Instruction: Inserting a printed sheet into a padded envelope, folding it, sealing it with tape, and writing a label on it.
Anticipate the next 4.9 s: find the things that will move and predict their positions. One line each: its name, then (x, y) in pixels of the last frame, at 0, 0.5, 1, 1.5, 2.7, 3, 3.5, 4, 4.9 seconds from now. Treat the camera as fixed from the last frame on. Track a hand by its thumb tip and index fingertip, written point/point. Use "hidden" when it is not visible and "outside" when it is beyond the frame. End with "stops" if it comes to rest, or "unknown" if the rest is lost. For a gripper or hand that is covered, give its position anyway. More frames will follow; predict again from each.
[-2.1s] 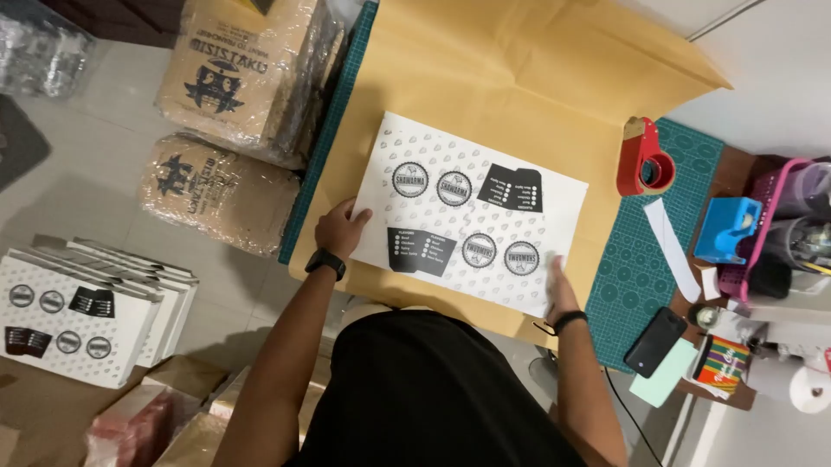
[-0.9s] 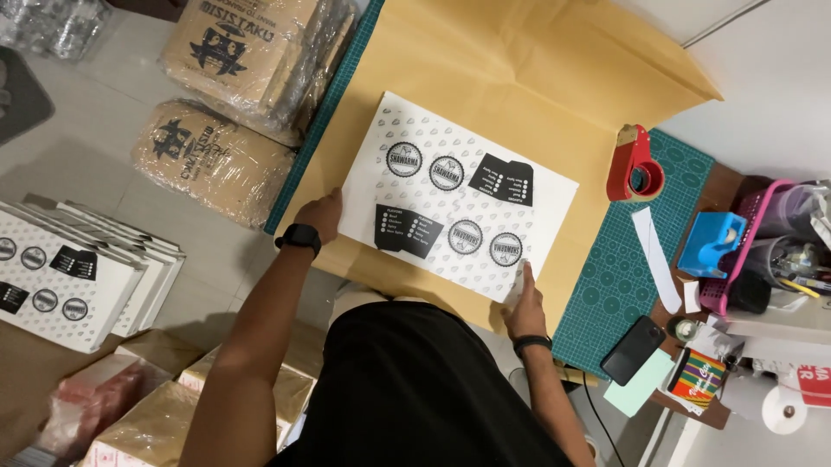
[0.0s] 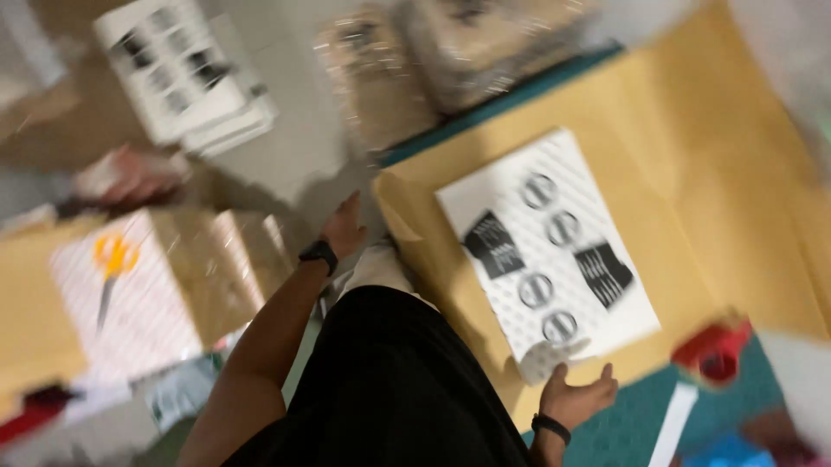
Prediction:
stack of printed white sheets: (169, 65) (169, 65) (169, 65) (169, 65) (169, 65) (175, 53) (180, 59) (181, 62) (209, 79)
left hand: (364, 226)/(357, 191) (297, 212)/(293, 201) (201, 137)/(216, 139) (174, 131)/(184, 136) (213, 144)/(240, 146) (178, 116)/(206, 118) (188, 115)/(215, 133) (183, 113)/(220, 125) (200, 135)/(225, 146)
right hand: (565, 366)/(610, 367) (487, 237)/(506, 220) (315, 128)/(321, 112) (191, 9)/outside (313, 93)/(310, 96) outside outside (171, 4)/outside (198, 16)/(220, 17)

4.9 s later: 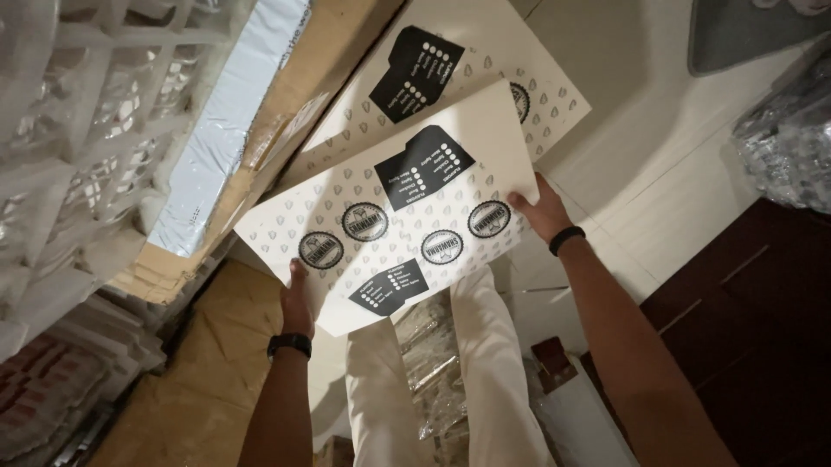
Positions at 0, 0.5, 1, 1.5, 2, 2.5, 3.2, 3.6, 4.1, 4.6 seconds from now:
stack of printed white sheets: (396, 221) (399, 219) (444, 209) outside outside outside outside outside outside outside
left hand: (295, 257)/(307, 268) (298, 253)/(302, 275) (363, 220)/(338, 229) outside outside outside outside outside outside outside
right hand: (500, 187)/(519, 172) (518, 183)/(528, 177) (543, 257)/(567, 240) outside outside outside outside outside outside outside

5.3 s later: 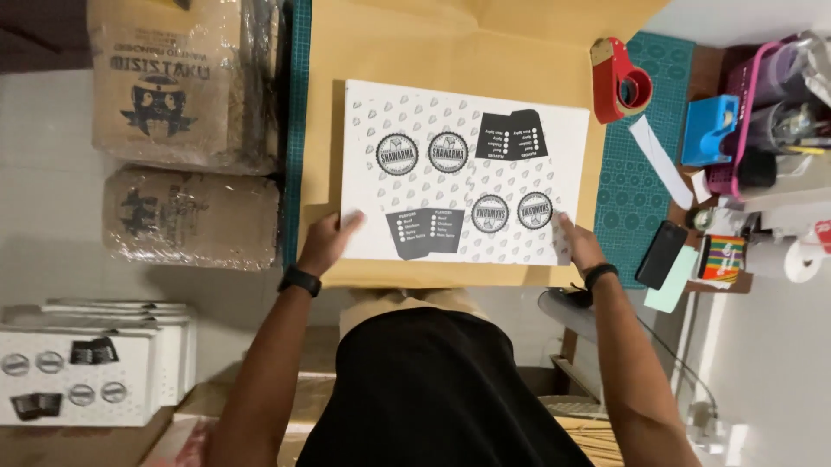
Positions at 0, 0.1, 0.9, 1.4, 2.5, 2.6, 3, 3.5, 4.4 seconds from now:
stack of printed white sheets: (464, 175) (461, 171) (458, 172) (456, 170) (469, 161) (469, 153) (454, 164) (460, 180) (456, 172)
left hand: (362, 214)/(356, 230) (315, 225)/(328, 226) (482, 267)/(504, 259) (491, 275)/(486, 261) (371, 230)/(385, 220) (373, 223)/(379, 212) (317, 198)/(303, 194) (371, 163)/(357, 184) (379, 192)/(361, 207)
right hand: (556, 208)/(563, 224) (577, 185)/(596, 188) (495, 110)/(518, 102) (498, 108)/(517, 100) (372, 86)/(408, 82) (379, 77)/(403, 60) (592, 153)/(585, 167) (554, 178)/(556, 197) (551, 206)/(550, 226)

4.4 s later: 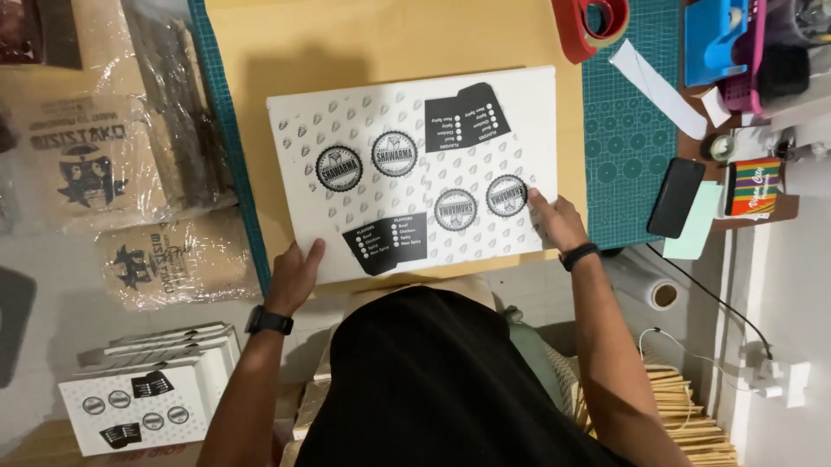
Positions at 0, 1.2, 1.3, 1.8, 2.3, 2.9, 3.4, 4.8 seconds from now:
stack of printed white sheets: (415, 175) (411, 115) stops
large yellow-brown envelope paper: (396, 58) (396, 58) (396, 58) (396, 58) (396, 58) (394, 89) (402, 114) (444, 194)
left hand: (326, 230)/(320, 241) (323, 305)/(299, 276) (335, 313)/(319, 292) (388, 326)/(386, 321) (407, 303)/(421, 283) (411, 294)/(423, 270) (459, 361)/(447, 348) (429, 147)/(431, 158)
right hand: (526, 190)/(535, 206) (557, 254)/(569, 194) (567, 239)/(582, 184) (572, 148)/(580, 118) (591, 223)/(595, 210) (590, 238)/(594, 227) (592, 238)/(597, 226) (446, 178)/(442, 168)

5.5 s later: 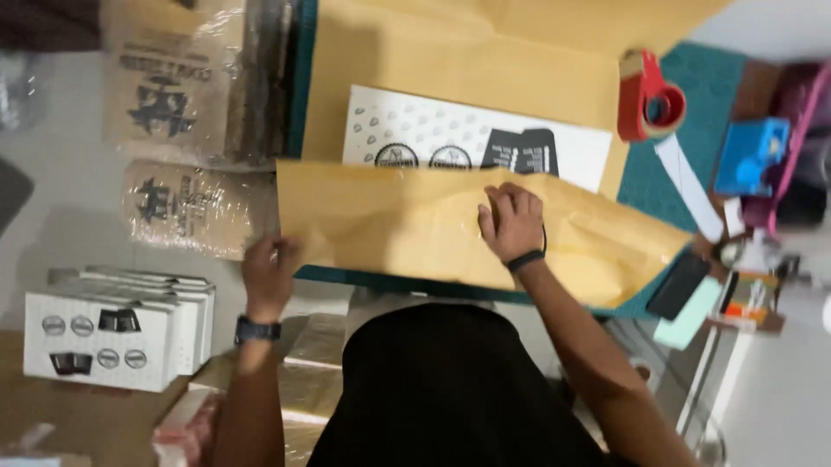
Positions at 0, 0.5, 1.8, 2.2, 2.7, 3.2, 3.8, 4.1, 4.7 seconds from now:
large yellow-brown envelope paper: (461, 214) (456, 211) (442, 204) (439, 197) (442, 195) (454, 199) (471, 192) (463, 197) (454, 198)
left hand: (290, 235)/(291, 248) (282, 196)/(283, 202) (300, 255)/(295, 248) (287, 251)/(293, 248) (294, 241)/(292, 239) (244, 148)/(240, 142) (481, 126)/(484, 117) (482, 128)/(488, 117) (482, 132)/(488, 119)
right hand: (478, 207)/(486, 189) (479, 207)/(488, 190) (477, 204)/(483, 188) (477, 204)/(485, 188) (477, 204)/(485, 186) (483, 200)/(490, 181) (488, 170)/(498, 166) (489, 168)/(501, 170) (481, 162)/(494, 168)

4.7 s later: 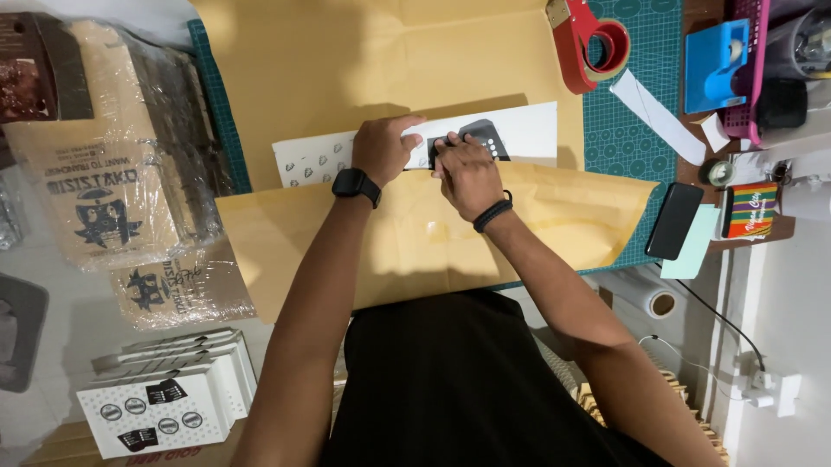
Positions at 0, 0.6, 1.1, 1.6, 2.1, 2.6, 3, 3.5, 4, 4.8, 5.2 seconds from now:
large yellow-brown envelope paper: (409, 214) (427, 214) (444, 211) (426, 215) (436, 208) (422, 190) (420, 187) (406, 213) (413, 211) (406, 208) (420, 208)
red packing tape dispenser: (587, 45) (587, 45) (587, 45) (587, 45) (589, 41) (639, 65) (641, 77) stops
left hand: (419, 135)/(422, 118) (422, 204)/(434, 183) (425, 214)/(433, 192) (417, 216)/(418, 192) (421, 216)/(425, 194) (420, 216)/(427, 192) (421, 213)/(426, 192) (414, 219)/(417, 201) (256, 262)/(261, 241) (241, 268)/(220, 278) (225, 258)/(211, 265)
right hand: (427, 166)/(443, 168) (425, 168)/(439, 163) (507, 224)/(507, 210) (592, 195)/(576, 206) (579, 89)/(603, 67) (608, 67)/(639, 38) outside (517, 272)/(520, 269) (487, 275)/(479, 265) (609, 180)/(617, 180) (629, 175)/(638, 179)

